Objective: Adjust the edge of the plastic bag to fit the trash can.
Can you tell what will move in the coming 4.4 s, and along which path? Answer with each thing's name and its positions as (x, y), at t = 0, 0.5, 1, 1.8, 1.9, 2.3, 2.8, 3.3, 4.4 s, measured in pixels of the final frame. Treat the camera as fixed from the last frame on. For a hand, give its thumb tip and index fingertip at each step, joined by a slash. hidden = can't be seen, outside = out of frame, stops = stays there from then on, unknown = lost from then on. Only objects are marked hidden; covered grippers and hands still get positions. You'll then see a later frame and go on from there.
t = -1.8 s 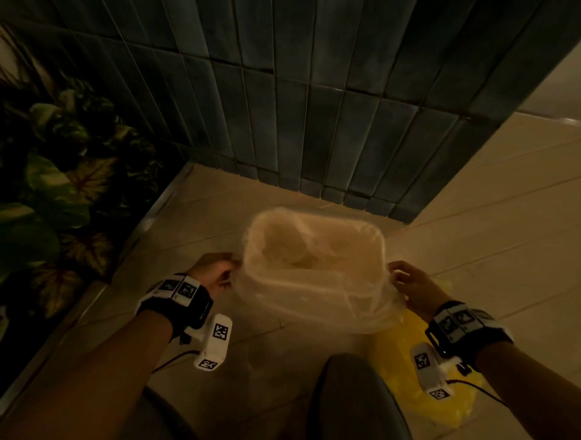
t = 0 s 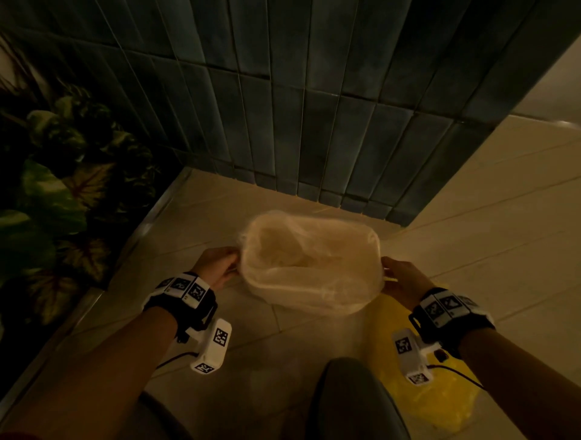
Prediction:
right hand: (377, 264)/(367, 265) (384, 266)/(379, 264) (381, 258)/(375, 260) (338, 285)/(328, 252) (338, 284)/(329, 251) (382, 233)/(376, 224) (372, 290)/(371, 288) (393, 278)/(390, 275) (384, 266)/(382, 252)

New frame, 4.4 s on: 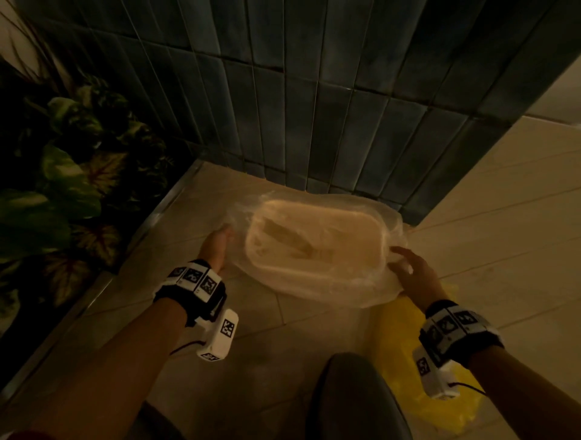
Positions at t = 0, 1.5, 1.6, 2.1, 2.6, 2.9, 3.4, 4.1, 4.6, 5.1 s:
left hand: (232, 228)/(234, 235) (291, 262)/(302, 232) (279, 268)/(294, 234) (266, 252)/(276, 230) (267, 225)/(266, 195) (259, 220)/(254, 204) (232, 232)/(234, 252) (235, 237)/(238, 243) (219, 232)/(234, 238) (232, 266)/(234, 261)
right hand: (391, 262)/(390, 248) (337, 269)/(320, 238) (339, 279)/(326, 251) (344, 280)/(341, 254) (371, 218)/(363, 210) (379, 236)/(371, 231) (391, 255)/(390, 256) (391, 259)/(384, 252) (399, 251)/(388, 249) (388, 275)/(383, 270)

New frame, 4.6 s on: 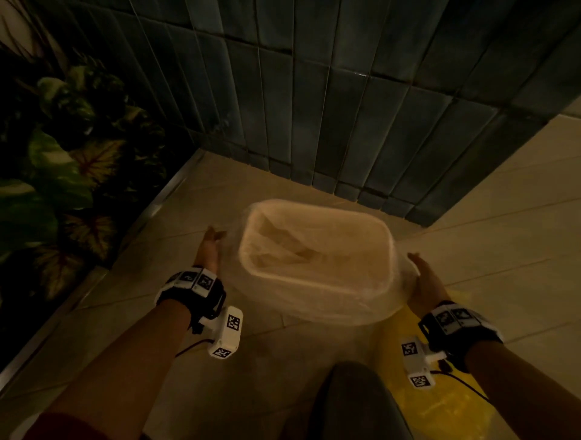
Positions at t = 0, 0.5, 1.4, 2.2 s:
clear plastic bag: (318, 262) (316, 262) (316, 263) (223, 191)
white rectangular trash can: (317, 253) (317, 253) (317, 254) (219, 190)
left hand: (217, 228)/(234, 235) (230, 266)/(232, 261) (243, 233)/(235, 246) (153, 189)/(160, 185)
right hand: (411, 256)/(398, 253) (398, 282)/(392, 276) (380, 256)/(385, 270) (267, 195)/(270, 197)

